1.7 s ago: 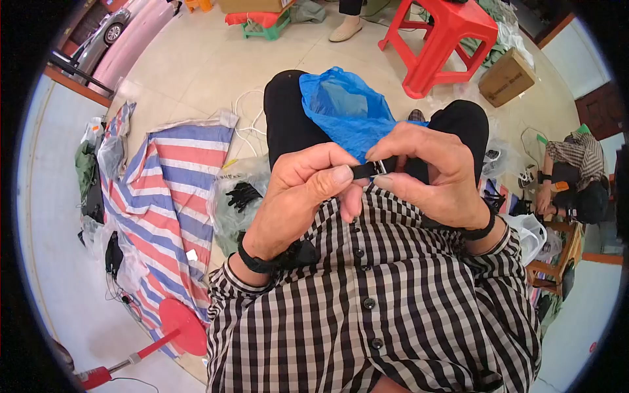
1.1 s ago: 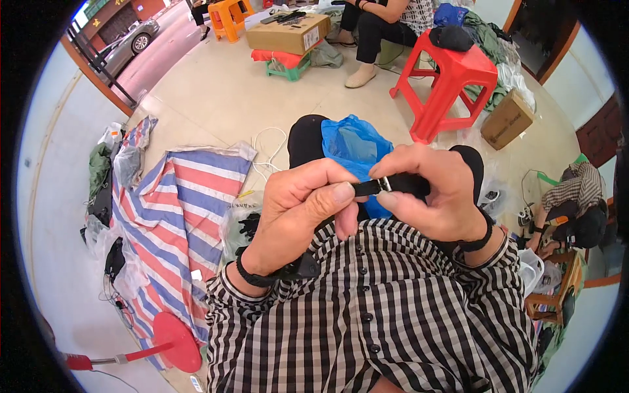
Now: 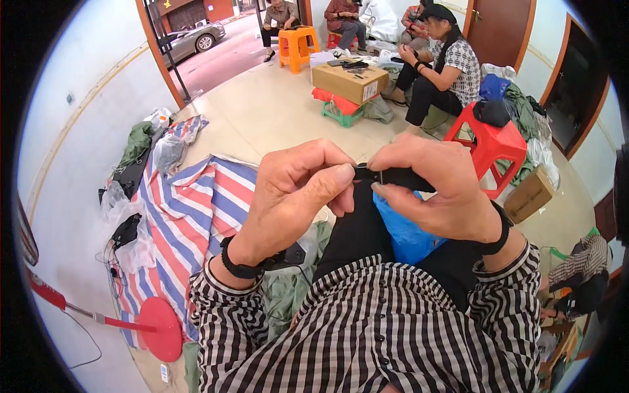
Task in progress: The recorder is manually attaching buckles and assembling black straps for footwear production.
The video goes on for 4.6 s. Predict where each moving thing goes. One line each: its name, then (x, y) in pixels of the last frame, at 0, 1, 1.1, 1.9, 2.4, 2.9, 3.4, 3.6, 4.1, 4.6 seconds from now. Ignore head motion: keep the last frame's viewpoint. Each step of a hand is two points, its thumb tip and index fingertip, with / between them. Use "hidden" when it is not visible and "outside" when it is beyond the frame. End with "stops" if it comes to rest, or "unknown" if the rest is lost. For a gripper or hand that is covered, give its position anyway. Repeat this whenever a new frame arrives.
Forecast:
black strap with metal buckle: (381, 177) (387, 192) (382, 195) (383, 215) (388, 220) (391, 218) (386, 228) (385, 233) (385, 238) (383, 242)
left hand: (347, 168)/(352, 180) (367, 192)/(368, 210) (364, 198)/(365, 213) (366, 212)/(373, 228) (378, 213)/(374, 229) (371, 213)/(373, 226) (378, 226)/(375, 233) (375, 232)/(374, 240) (371, 234)/(372, 242) (372, 238)/(371, 241)
right hand: (385, 189)/(378, 163) (392, 205)/(382, 182) (390, 202)/(381, 181) (387, 224)/(381, 208) (390, 228)/(393, 214) (396, 226)/(394, 211) (393, 233)/(385, 223) (393, 238)/(385, 225) (393, 244)/(384, 230) (394, 247)/(386, 234)

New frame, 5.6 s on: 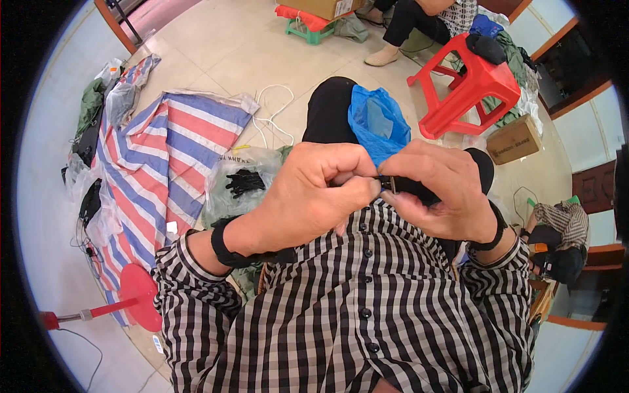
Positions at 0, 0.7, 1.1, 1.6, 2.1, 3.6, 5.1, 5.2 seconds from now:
black strap with metal buckle: (389, 184) (391, 187) (387, 191) (386, 199) (393, 186) (394, 131) (434, 159) (438, 162)
left hand: (369, 184)/(366, 192) (373, 185)/(370, 201) (375, 191)/(371, 201) (370, 197)/(365, 209) (363, 189)/(363, 196) (369, 121)/(364, 135) (422, 139)/(418, 158) (425, 144)/(416, 168)
right hand: (393, 190)/(387, 168) (399, 193)/(390, 173) (393, 196)/(391, 183) (398, 208)/(388, 186) (397, 201)/(393, 170) (405, 144)/(404, 107) (437, 157)/(432, 151) (442, 157)/(434, 155)

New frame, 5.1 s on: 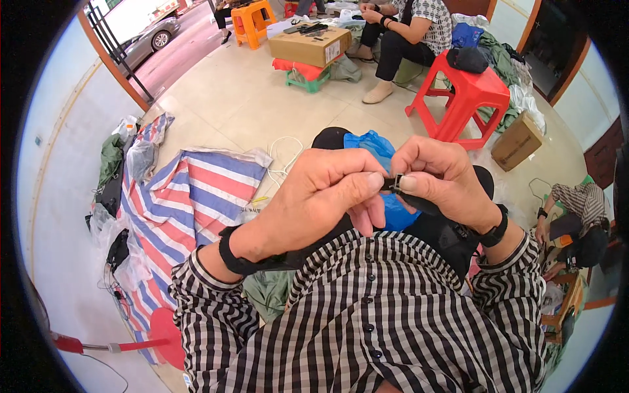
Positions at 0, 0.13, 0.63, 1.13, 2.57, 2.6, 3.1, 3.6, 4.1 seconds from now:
black strap with metal buckle: (395, 184) (396, 186) (385, 199) (383, 199) (404, 192) (404, 192) (398, 198) (393, 201) (393, 204)
left hand: (374, 171)/(380, 186) (375, 175)/(379, 195) (369, 202)/(374, 207) (366, 203)/(366, 207) (375, 187)/(384, 204) (375, 188)/(384, 204) (377, 205)/(376, 207) (378, 203)/(378, 209) (373, 205)/(370, 205)
right hand: (399, 181)/(397, 177) (400, 181)/(397, 181) (393, 197)/(392, 196) (391, 210)/(393, 195) (401, 210)/(404, 177) (401, 211)/(404, 179) (398, 215)/(403, 187) (392, 216)/(397, 190) (401, 210)/(397, 192)

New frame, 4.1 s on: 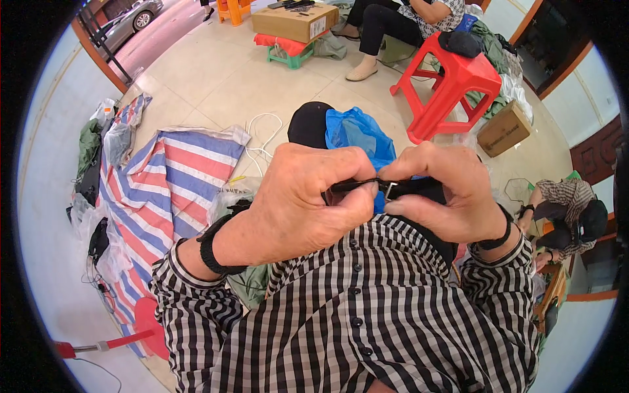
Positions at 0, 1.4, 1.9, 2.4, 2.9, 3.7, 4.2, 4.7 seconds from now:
black strap with metal buckle: (388, 189) (401, 199) (459, 196) (453, 197) (451, 196) (433, 129) (424, 119) (422, 148)
left hand: (365, 189)/(362, 189) (393, 193)/(393, 198) (451, 186)/(448, 204) (443, 189)/(439, 204) (436, 186)/(433, 202) (364, 112)/(370, 132) (350, 84)/(359, 95) (398, 164)/(398, 160)
right hand: (397, 196)/(394, 176) (414, 210)/(407, 201) (452, 211)/(455, 186) (450, 209)/(453, 184) (448, 211)/(453, 184) (424, 152)/(439, 105) (424, 146)/(426, 101) (426, 170)/(431, 132)

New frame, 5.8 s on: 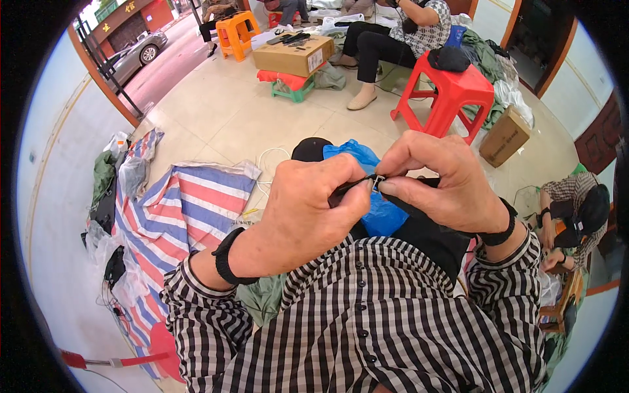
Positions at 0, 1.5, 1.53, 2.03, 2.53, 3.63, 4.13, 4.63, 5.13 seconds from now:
black strap with metal buckle: (376, 183) (393, 201) (394, 203) (391, 210) (373, 199) (372, 147) (379, 151) (368, 155) (359, 158)
left hand: (361, 186)/(358, 188) (378, 207)/(388, 181) (378, 209)/(389, 183) (374, 215)/(382, 208) (365, 205)/(371, 205) (356, 159)/(364, 158) (367, 166)/(374, 170) (352, 175)/(364, 174) (351, 183)/(361, 178)
right hand: (387, 188)/(387, 172) (412, 211)/(414, 196) (411, 212)/(414, 197) (406, 215)/(418, 203) (396, 203)/(401, 194) (376, 167)/(387, 150) (378, 178)/(383, 166) (365, 202)/(369, 192) (357, 199)/(364, 194)

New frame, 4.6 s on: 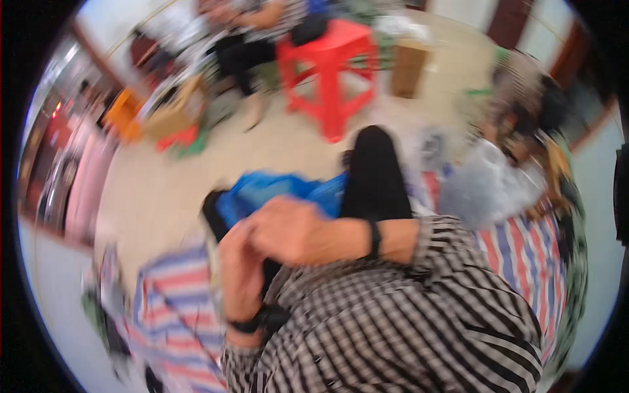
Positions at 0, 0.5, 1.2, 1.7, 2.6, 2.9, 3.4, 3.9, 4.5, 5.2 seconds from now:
black strap with metal buckle: (249, 203) (250, 204) (260, 203) (267, 203) (270, 199) (265, 212) (270, 228) (284, 244) (241, 244) (259, 234)
left hand: (242, 235)/(254, 225) (256, 232)/(266, 218) (281, 235)/(281, 230) (262, 194)/(275, 200) (258, 220)/(271, 224) (263, 232)/(266, 225) (264, 243)/(269, 236) (277, 258)/(277, 242) (241, 266)/(250, 257) (258, 257)/(266, 245)
right hand: (272, 249)/(268, 239) (271, 241)/(274, 233) (275, 247)/(278, 242) (290, 228)/(289, 221) (272, 200)/(271, 195) (265, 213)/(265, 210) (265, 211)/(265, 222) (278, 227)/(288, 233) (262, 255)/(243, 252) (271, 231)/(266, 230)

